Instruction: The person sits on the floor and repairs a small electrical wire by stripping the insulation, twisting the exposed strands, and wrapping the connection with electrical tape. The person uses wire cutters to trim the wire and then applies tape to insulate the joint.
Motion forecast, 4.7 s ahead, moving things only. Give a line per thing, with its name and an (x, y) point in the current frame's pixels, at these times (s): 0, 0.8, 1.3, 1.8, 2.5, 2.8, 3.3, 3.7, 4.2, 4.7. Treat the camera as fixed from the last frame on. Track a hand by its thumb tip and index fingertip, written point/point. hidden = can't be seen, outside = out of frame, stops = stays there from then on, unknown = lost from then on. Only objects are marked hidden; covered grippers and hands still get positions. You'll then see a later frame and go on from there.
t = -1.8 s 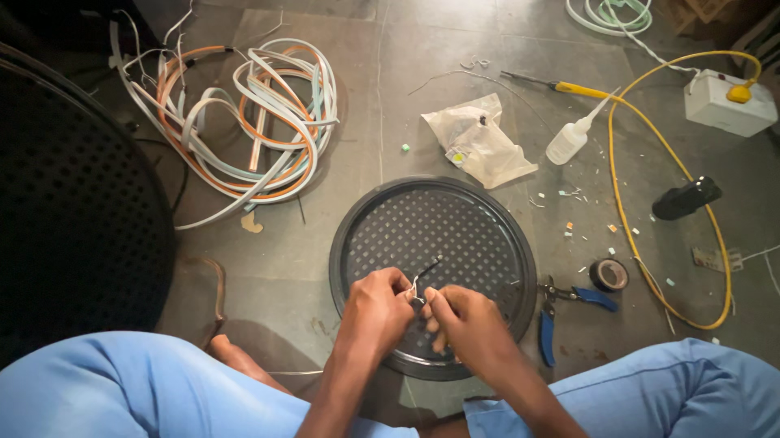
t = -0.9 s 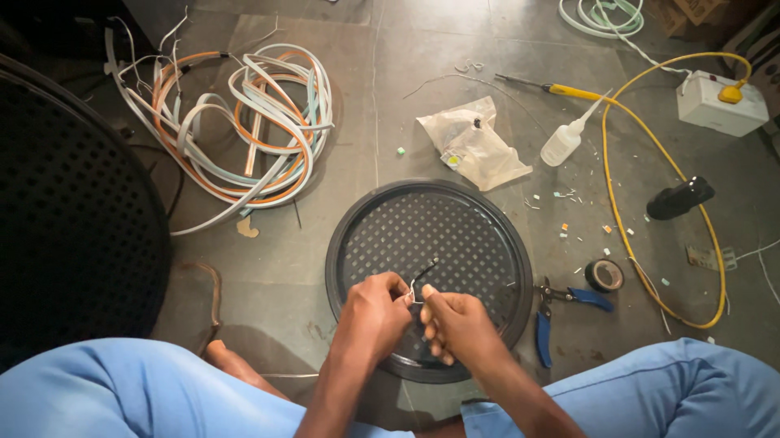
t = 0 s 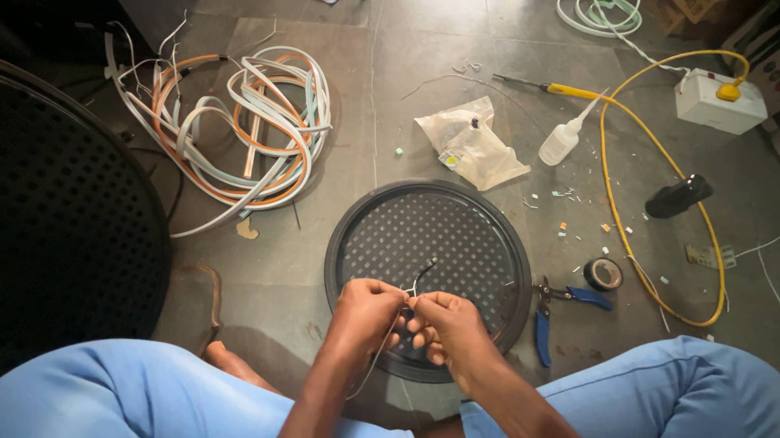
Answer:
roll of black electrical tape: (602, 274) (602, 274) (602, 274) (602, 274) (602, 274) (602, 274) (602, 274) (608, 261) (478, 248) (451, 261)
left hand: (402, 293)/(411, 302) (399, 286)/(400, 298) (399, 287)/(392, 292) (398, 291)/(392, 299) (402, 289)/(403, 295) (404, 280)/(407, 291) (400, 282)/(391, 289) (402, 272)/(389, 284) (468, 275)/(444, 226) (453, 287)/(452, 233)
right hand: (418, 303)/(413, 310) (412, 299)/(410, 302) (415, 307)/(412, 313) (419, 298)/(414, 302) (419, 298)/(412, 303) (419, 299)/(412, 304) (415, 302)/(408, 310) (583, 269)/(604, 263) (500, 275)/(496, 253) (463, 294)/(458, 267)

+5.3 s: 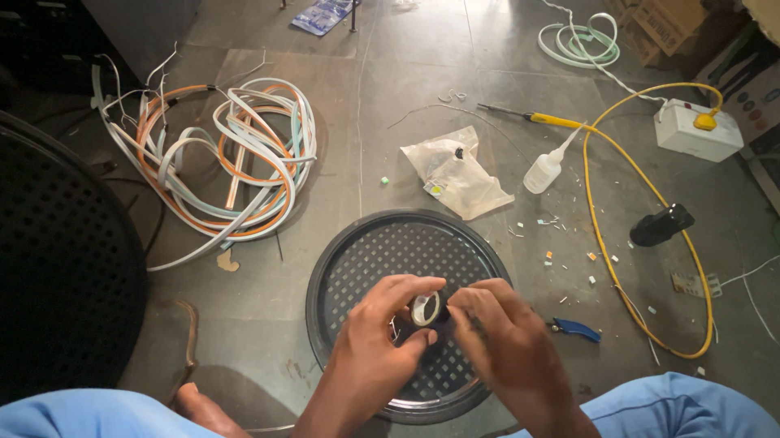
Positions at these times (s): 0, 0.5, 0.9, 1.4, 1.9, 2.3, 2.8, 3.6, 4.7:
roll of black electrical tape: (427, 309) (432, 321) (431, 320) (430, 319) (431, 322) (432, 314) (433, 324) (442, 323) (432, 332)
left hand: (430, 340)/(438, 284) (433, 350)/(443, 294) (435, 346)/(442, 296) (434, 342)/(443, 296) (440, 342)/(444, 300) (429, 325)/(439, 292) (415, 301)/(435, 310) (458, 332)/(440, 363) (433, 313)/(426, 328)
right hand: (453, 316)/(457, 301) (489, 290)/(489, 282) (453, 311)/(456, 305) (475, 290)/(470, 289) (457, 304)/(462, 304) (476, 291)/(461, 291) (457, 305)/(449, 299) (458, 295)/(453, 300) (457, 295)/(447, 309)

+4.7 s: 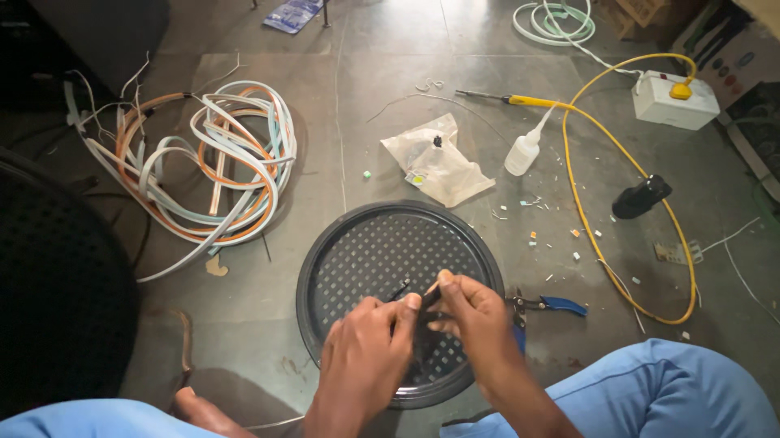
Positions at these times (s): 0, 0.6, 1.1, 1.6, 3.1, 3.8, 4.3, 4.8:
thin white wire with black connector: (392, 298) (392, 298) (392, 298) hidden (345, 298) (331, 279) (325, 284) (318, 287)
roll of black electrical tape: (414, 319) (418, 315) (483, 318) (446, 296) hidden (522, 285) stops
strip of black tape: (430, 294) (453, 282) (549, 256) (484, 243) hidden (355, 243) (346, 261) (345, 268)
left hand: (412, 300)/(409, 315) (418, 305)/(422, 311) (479, 338)/(478, 361) (427, 283)/(424, 282) (296, 270)/(282, 257) (340, 285)/(336, 290) (333, 288)/(333, 292) (330, 288)/(332, 290)
right hand: (439, 280)/(430, 295) (437, 289)/(444, 288) (519, 236)/(526, 241) (476, 266)/(476, 245) (439, 258)/(454, 220) (356, 285)/(352, 246) (348, 276)/(352, 276) (346, 287)/(351, 281)

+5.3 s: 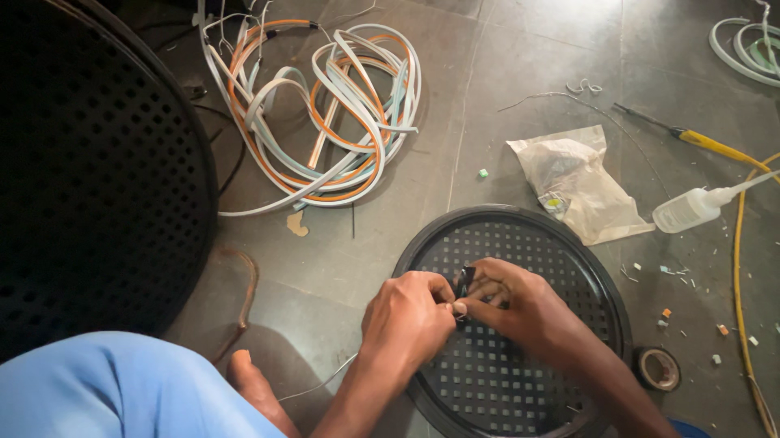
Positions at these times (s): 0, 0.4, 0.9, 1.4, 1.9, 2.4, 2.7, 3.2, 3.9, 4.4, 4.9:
thin white wire with black connector: (456, 310) (460, 308) (458, 296) (459, 300) (465, 305) (462, 299) (473, 307) (480, 308) (475, 305) (464, 307) (468, 306)
strip of black tape: (464, 282) (458, 287) (463, 293) (467, 298) (467, 306) (481, 290) (478, 289) (479, 292) (474, 295) (470, 303) (476, 307)
left hand: (463, 303)/(449, 306) (454, 304)/(446, 305) (451, 298)/(445, 298) (451, 299)/(441, 299) (446, 296)/(453, 291) (469, 298)/(461, 291) (464, 297)/(457, 301) (469, 296)/(458, 302) (467, 291)/(456, 301) (463, 301)/(450, 299) (466, 307)/(460, 297)
right hand: (463, 309)/(471, 278) (464, 308)/(481, 277) (471, 311)/(472, 297) (474, 309)/(474, 300) (479, 318)/(475, 284) (478, 299)/(478, 291) (492, 277)/(490, 283) (489, 280)/(488, 281) (485, 302)/(482, 290) (475, 307)/(475, 300) (473, 324)/(478, 298)

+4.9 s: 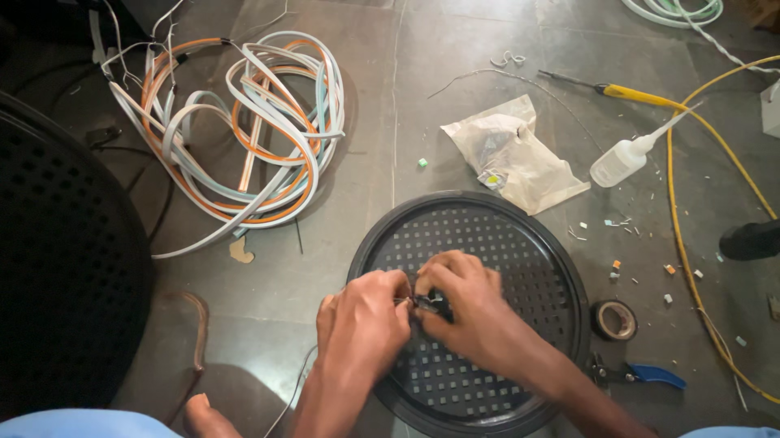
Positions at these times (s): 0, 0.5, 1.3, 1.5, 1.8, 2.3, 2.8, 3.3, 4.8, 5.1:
thin white wire with black connector: (413, 302) (426, 301) (424, 298) (422, 300) (421, 308) (421, 311) (430, 310) (428, 301) (422, 308) (432, 304)
left hand: (410, 303)/(404, 294) (417, 286)/(412, 290) (415, 292)/(404, 302) (417, 292)/(407, 303) (413, 302)/(400, 304) (416, 305)/(409, 295) (419, 299)/(422, 295) (423, 302)/(422, 292) (420, 306)/(414, 305) (428, 295)/(424, 301)
right hand: (420, 318)/(421, 292) (437, 288)/(437, 283) (431, 288)/(433, 277) (428, 300)/(423, 286) (428, 302)/(429, 297) (423, 324)/(429, 300) (441, 295)/(446, 291) (430, 284)/(429, 274) (433, 316)/(434, 296) (444, 298)/(441, 289)

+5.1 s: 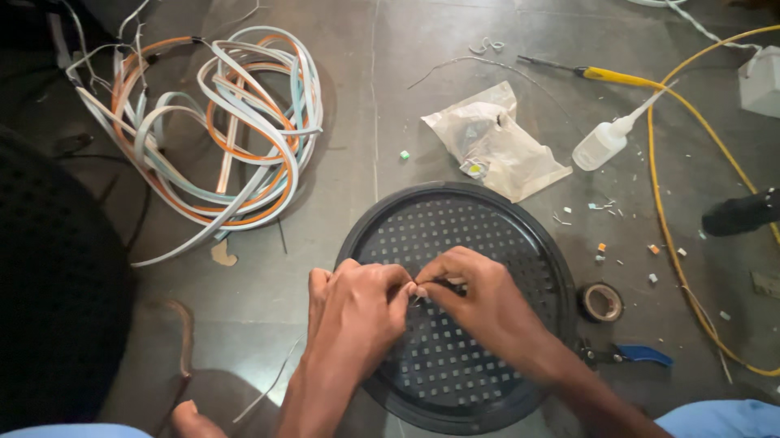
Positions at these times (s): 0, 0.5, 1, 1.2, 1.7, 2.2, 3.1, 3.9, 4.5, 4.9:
thin white wire with black connector: (416, 297) (418, 298) (411, 297) (408, 297) (405, 303) (403, 305) (421, 299) (439, 297) hidden hidden
roll of black electrical tape: (600, 302) (600, 302) (600, 302) (600, 302) (600, 302) (600, 302) (607, 307) (579, 285) (485, 291) (478, 301)
strip of black tape: (414, 288) (412, 289) (410, 289) (407, 293) (401, 302) (400, 303) hidden hidden hidden hidden
left hand: (410, 288)/(408, 294) (412, 295)/(411, 288) (404, 288)/(397, 289) (402, 283)/(400, 286) (401, 311)/(393, 306) (402, 312)/(396, 306) (413, 307)/(407, 305) (434, 295)/(426, 264) (492, 312)/(487, 263) (489, 317)/(485, 268)
right hand: (427, 291)/(424, 281) (423, 283)/(416, 270) (417, 287)/(416, 278) (414, 295)/(408, 281) (414, 314)/(418, 302) (417, 299)/(411, 295) (594, 269)/(586, 265) (572, 293)/(568, 284) (505, 310)/(503, 276) (514, 315)/(503, 292)

